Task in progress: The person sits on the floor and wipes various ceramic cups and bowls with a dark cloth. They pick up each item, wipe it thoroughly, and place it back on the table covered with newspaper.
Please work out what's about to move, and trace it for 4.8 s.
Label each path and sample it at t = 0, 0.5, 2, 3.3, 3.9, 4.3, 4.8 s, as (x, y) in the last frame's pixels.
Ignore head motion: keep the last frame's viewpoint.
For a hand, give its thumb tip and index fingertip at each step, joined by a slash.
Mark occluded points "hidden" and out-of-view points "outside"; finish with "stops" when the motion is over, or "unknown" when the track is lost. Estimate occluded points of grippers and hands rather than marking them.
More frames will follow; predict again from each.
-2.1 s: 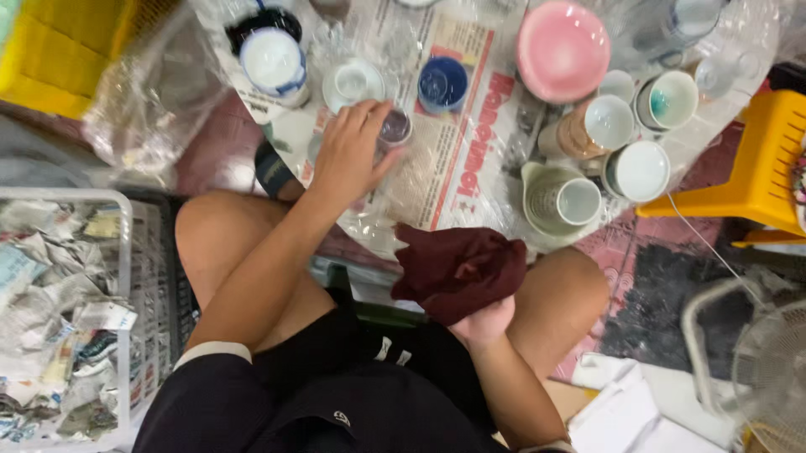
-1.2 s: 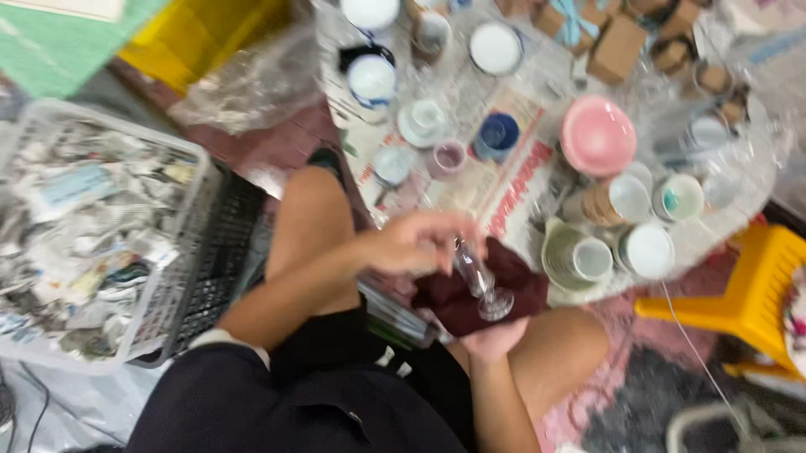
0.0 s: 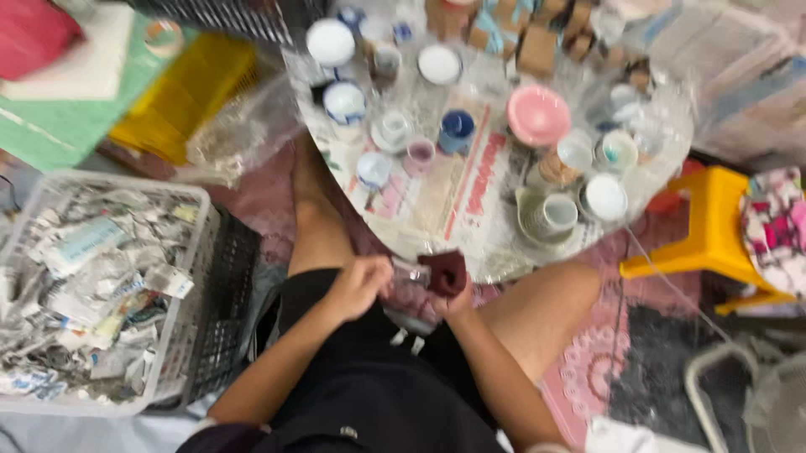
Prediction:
dark maroon cloth: (445, 272) (430, 275) (430, 268) (416, 274) (415, 276) (410, 274) (394, 295)
small clear stemmed glass: (411, 272) (397, 280) (398, 272) (382, 283) (382, 282) (382, 282) (374, 284)
left hand: (384, 267)/(382, 286) (386, 288)/(391, 284) (380, 279)/(386, 263) (371, 296)/(376, 281) (358, 270)/(367, 312) (375, 288)/(364, 294) (384, 290)/(370, 279)
right hand: (437, 282)/(428, 262) (424, 278)/(419, 273) (423, 274)/(419, 263) (411, 277)/(407, 271) (409, 284)/(407, 273) (407, 278)/(405, 264) (388, 304)/(382, 282)

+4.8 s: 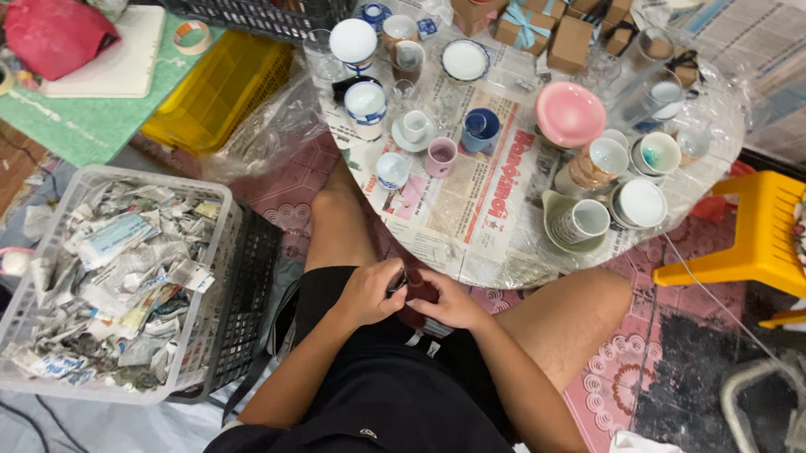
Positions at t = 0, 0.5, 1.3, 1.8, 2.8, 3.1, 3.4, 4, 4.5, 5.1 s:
dark maroon cloth: (418, 294) (413, 284) (407, 276) (412, 294) (416, 276) (411, 273) (422, 289) (423, 284) (428, 276) (431, 281)
small clear stemmed glass: (398, 283) (395, 284) (378, 268) (383, 272) (392, 289) (383, 265) (394, 289) (397, 295) (399, 285) (400, 288)
left hand: (408, 290)/(395, 278) (394, 270)/(394, 299) (362, 260)/(366, 286) (368, 264)/(379, 286) (405, 297)/(397, 277) (383, 269)/(383, 281) (397, 285)/(382, 316) (413, 305)/(399, 299) (391, 282)/(392, 289) (407, 300)/(401, 290)
right hand: (412, 304)/(407, 282) (411, 297)/(416, 273) (424, 279)/(417, 261) (422, 302)/(424, 268) (433, 267)/(429, 263) (432, 281)/(422, 265) (449, 278)/(434, 275) (451, 268)/(435, 271) (455, 274)/(446, 268) (459, 274)/(447, 274)

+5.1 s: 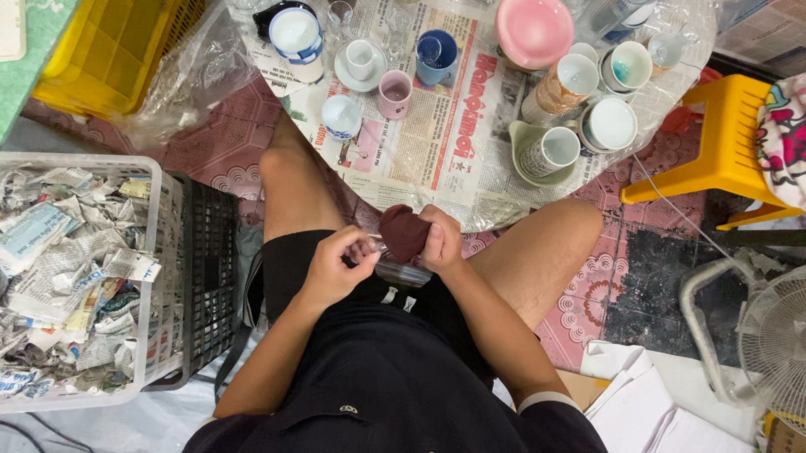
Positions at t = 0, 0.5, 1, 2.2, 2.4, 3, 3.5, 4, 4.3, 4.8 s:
dark maroon cloth: (403, 233) (410, 227) (406, 231) (417, 209) (424, 212) (425, 206) (406, 217) (405, 212) (421, 226) (425, 225)
small clear stemmed glass: (370, 245) (382, 239) (374, 244) (393, 211) (398, 208) (400, 206) (382, 198) (386, 199) (393, 211) (398, 212)
left hand: (380, 257)/(372, 247) (362, 241)/(379, 233) (386, 254)/(385, 233) (395, 190)/(405, 214) (403, 206)/(406, 218) (394, 199)/(404, 213) (388, 197)/(392, 183) (401, 201)/(396, 183) (396, 194)/(389, 201) (407, 222)/(395, 204)
right hand: (432, 222)/(420, 222) (438, 217)/(425, 216) (432, 209)/(421, 213) (445, 197)/(439, 200) (451, 191)/(442, 199) (460, 186)/(449, 192) (419, 211)/(410, 206) (395, 227)/(401, 200) (411, 218)/(430, 199) (442, 192)/(437, 205)

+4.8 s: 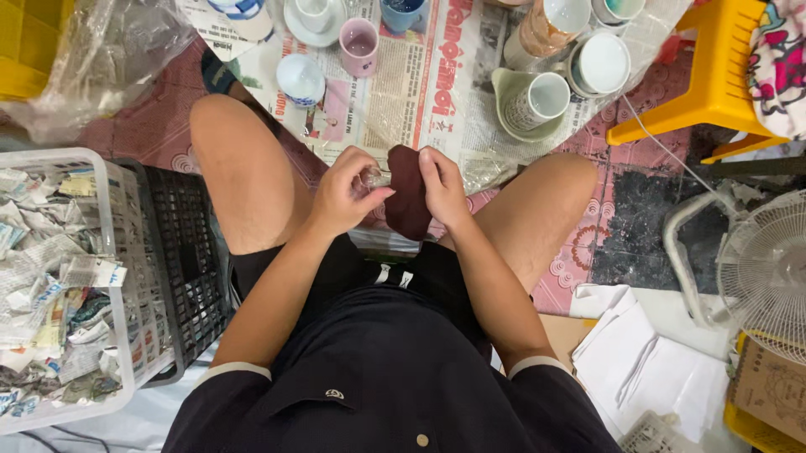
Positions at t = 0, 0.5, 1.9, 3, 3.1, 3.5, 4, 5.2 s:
left hand: (387, 191)/(371, 172) (376, 178)/(371, 199) (383, 195)/(377, 167) (374, 177)/(376, 187) (384, 189)/(383, 191) (388, 197)/(383, 164) (373, 173)/(381, 179) (371, 186)/(376, 176)
right hand: (421, 152)/(418, 167) (415, 173)/(421, 171) (420, 156)/(420, 156) (408, 171)/(417, 157) (418, 162)/(422, 159) (422, 156)/(421, 155) (413, 170)/(422, 162) (420, 168)/(425, 167)

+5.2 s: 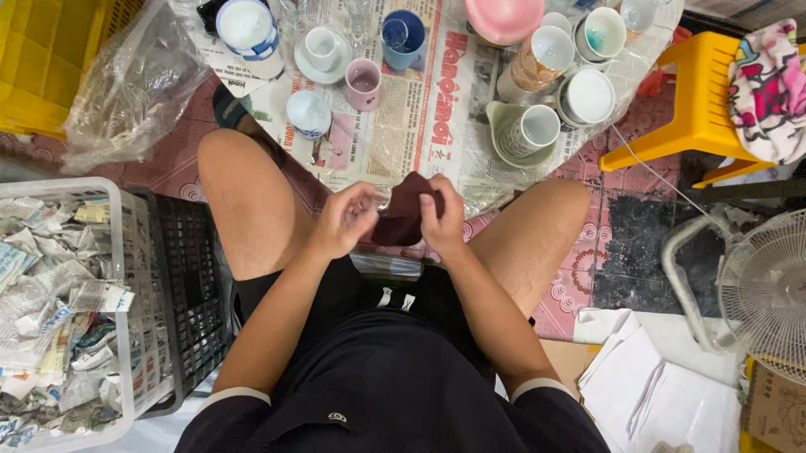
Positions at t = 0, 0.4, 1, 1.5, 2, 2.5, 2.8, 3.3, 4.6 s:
dark maroon cloth: (404, 211) (402, 209) (411, 210) (410, 220) (403, 214) (388, 219) (400, 205) (411, 201) (400, 189)
small clear stemmed glass: (373, 206) (370, 211) (378, 204) (376, 215) (371, 208) (363, 205) (373, 202) (378, 200) (368, 190)
left hand: (374, 209)/(379, 200) (362, 195)/(368, 224) (385, 218)/(383, 194) (385, 225)/(384, 222) (381, 222)/(376, 191) (366, 192)/(362, 202) (368, 191)/(372, 196) (384, 212)/(380, 184) (374, 195)/(372, 182)
right hand: (421, 192)/(426, 191) (401, 206)/(413, 199) (424, 193)/(429, 193) (424, 204)/(431, 207) (404, 202)/(407, 199) (374, 223)/(382, 199) (402, 189)/(405, 182) (424, 176)/(422, 178) (423, 170)/(412, 162)

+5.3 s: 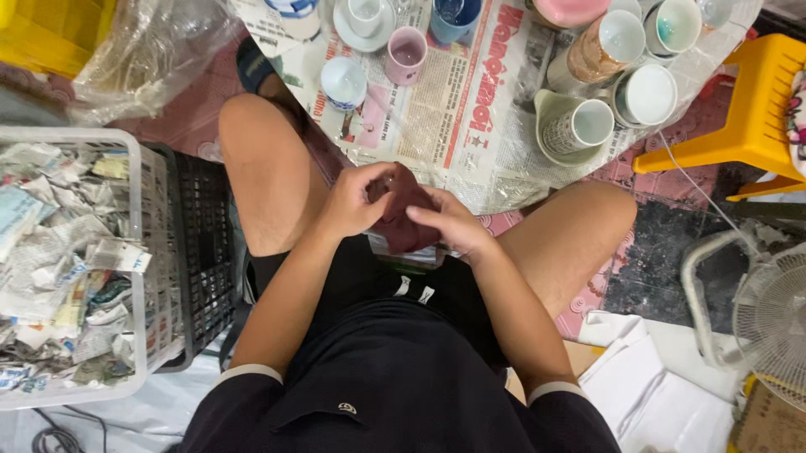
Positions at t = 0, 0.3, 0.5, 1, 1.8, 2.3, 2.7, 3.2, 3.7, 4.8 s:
dark maroon cloth: (404, 211) (437, 196) (432, 191) (436, 190) (424, 185) (433, 197) (442, 201) (443, 200) (441, 196) (515, 209)
small clear stemmed glass: (379, 187) (401, 192) (401, 194) (399, 183) (391, 185) (396, 193) (407, 195) (401, 194) (405, 198) (495, 249)
left hand: (399, 194)/(399, 173) (411, 206)/(405, 182) (404, 188)/(399, 200) (407, 201)/(409, 167) (404, 182)/(386, 197) (414, 208)/(408, 185) (407, 197)/(403, 211) (411, 205)/(408, 199) (391, 177)/(400, 204) (514, 266)/(489, 246)
right hand: (412, 209)/(401, 192) (456, 171)/(453, 173) (454, 182)/(453, 180) (450, 163)/(446, 158) (435, 175)/(433, 164) (452, 176)/(449, 171) (460, 189)/(462, 178) (462, 185)/(466, 177) (455, 185)/(461, 176) (527, 204)/(541, 194)

